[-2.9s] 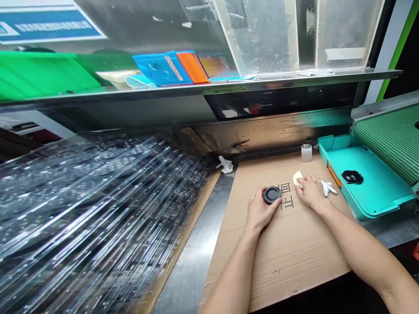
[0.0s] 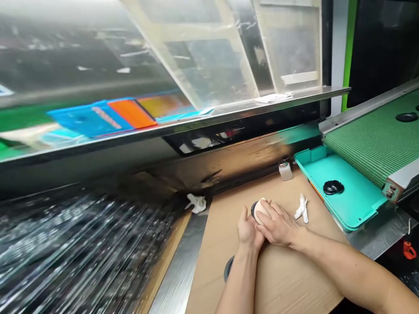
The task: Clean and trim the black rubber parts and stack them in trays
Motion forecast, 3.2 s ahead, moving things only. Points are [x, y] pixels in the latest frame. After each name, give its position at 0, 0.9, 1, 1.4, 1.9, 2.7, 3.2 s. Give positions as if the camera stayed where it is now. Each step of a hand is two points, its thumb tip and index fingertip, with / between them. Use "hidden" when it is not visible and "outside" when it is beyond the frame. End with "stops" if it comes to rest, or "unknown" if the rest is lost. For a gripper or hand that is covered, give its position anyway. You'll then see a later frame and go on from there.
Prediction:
black round rubber part: [255, 211] [264, 210] [265, 212] [268, 211] [267, 209] [256, 216] [274, 220]
cream half-round sponge: [261, 209] [268, 198] [269, 200] [270, 203] [270, 207] [281, 214] hidden
small white twisted cloth: [302, 208] [302, 208] [302, 208] [302, 208] [302, 208] [281, 199] [268, 216]
left hand: [251, 203]/[267, 201] [257, 208]/[269, 200] [257, 208]/[267, 199] [263, 204]/[274, 198] [263, 204]/[272, 198] [251, 210]/[264, 205] [269, 204]/[279, 212]
right hand: [259, 227]/[255, 214] [269, 217]/[262, 207] [269, 214]/[264, 206] [273, 209]/[266, 196] [274, 206]/[269, 197] [290, 195]/[290, 197] [273, 212]/[273, 214]

